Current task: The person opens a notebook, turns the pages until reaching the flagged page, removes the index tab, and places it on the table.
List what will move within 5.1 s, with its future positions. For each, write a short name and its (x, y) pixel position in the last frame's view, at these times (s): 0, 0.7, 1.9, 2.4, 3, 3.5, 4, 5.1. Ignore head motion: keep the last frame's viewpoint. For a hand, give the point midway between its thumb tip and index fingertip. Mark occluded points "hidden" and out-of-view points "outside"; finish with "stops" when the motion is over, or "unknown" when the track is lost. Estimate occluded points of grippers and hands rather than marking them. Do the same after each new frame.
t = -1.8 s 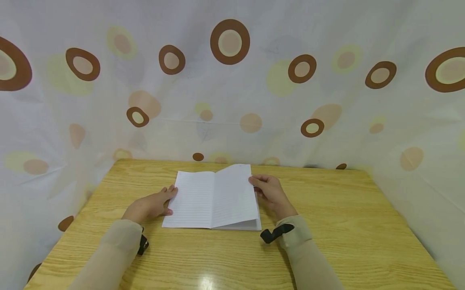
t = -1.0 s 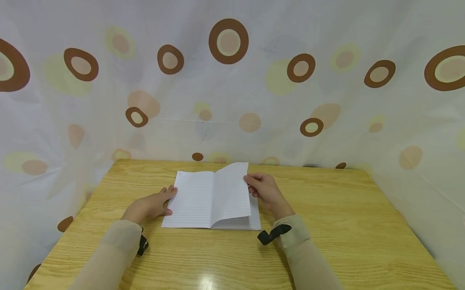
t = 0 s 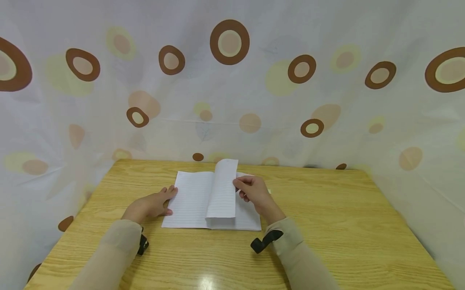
left hand: (186, 198) (186, 198) (186, 196) (185, 187) (183, 185) (184, 187) (186, 194) (187, 196)
right hand: (241, 180) (234, 187) (224, 191) (214, 201) (213, 206) (213, 207) (213, 206) (235, 193)

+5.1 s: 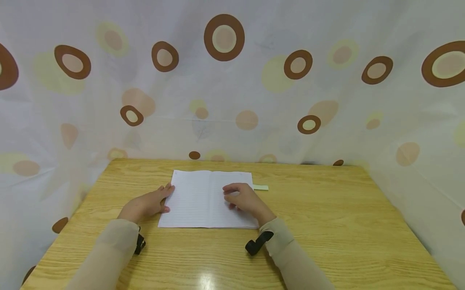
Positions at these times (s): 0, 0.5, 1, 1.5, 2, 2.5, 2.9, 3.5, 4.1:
right hand: (232, 192) (242, 188) (249, 186) (253, 186) (256, 187) (255, 188) (256, 184) stops

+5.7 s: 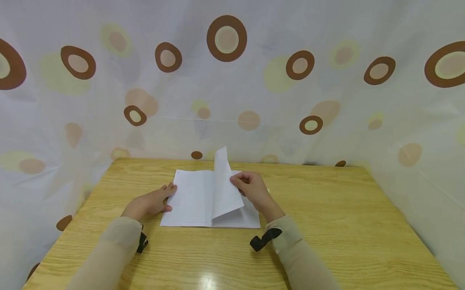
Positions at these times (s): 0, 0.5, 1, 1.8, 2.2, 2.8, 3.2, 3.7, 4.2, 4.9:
right hand: (239, 179) (231, 185) (225, 191) (219, 194) (215, 201) (212, 207) (212, 207) (219, 199) (230, 193) (241, 187)

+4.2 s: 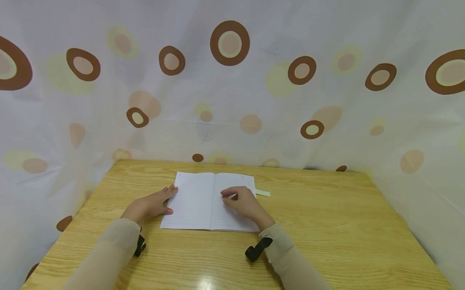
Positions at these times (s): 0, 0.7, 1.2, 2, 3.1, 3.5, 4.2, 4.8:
right hand: (231, 196) (242, 190) (249, 187) (256, 187) (257, 190) (258, 192) (259, 187) (257, 183)

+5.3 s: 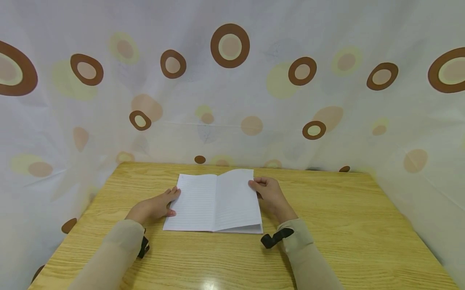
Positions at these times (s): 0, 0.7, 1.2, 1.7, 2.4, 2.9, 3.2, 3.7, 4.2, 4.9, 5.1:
right hand: (257, 181) (253, 180) (252, 181) (248, 182) (239, 186) (233, 190) (231, 192) (227, 196) (224, 200) (221, 203) (221, 204)

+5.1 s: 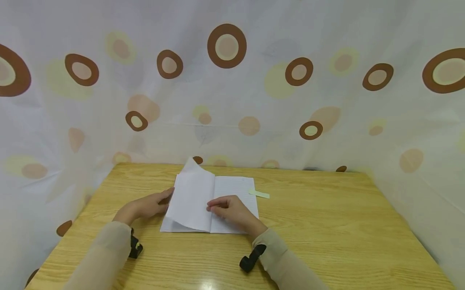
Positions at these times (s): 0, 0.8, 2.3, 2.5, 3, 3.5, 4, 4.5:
right hand: (218, 204) (216, 208) (215, 209) (215, 209) (214, 207) (219, 204) (226, 201) (230, 198)

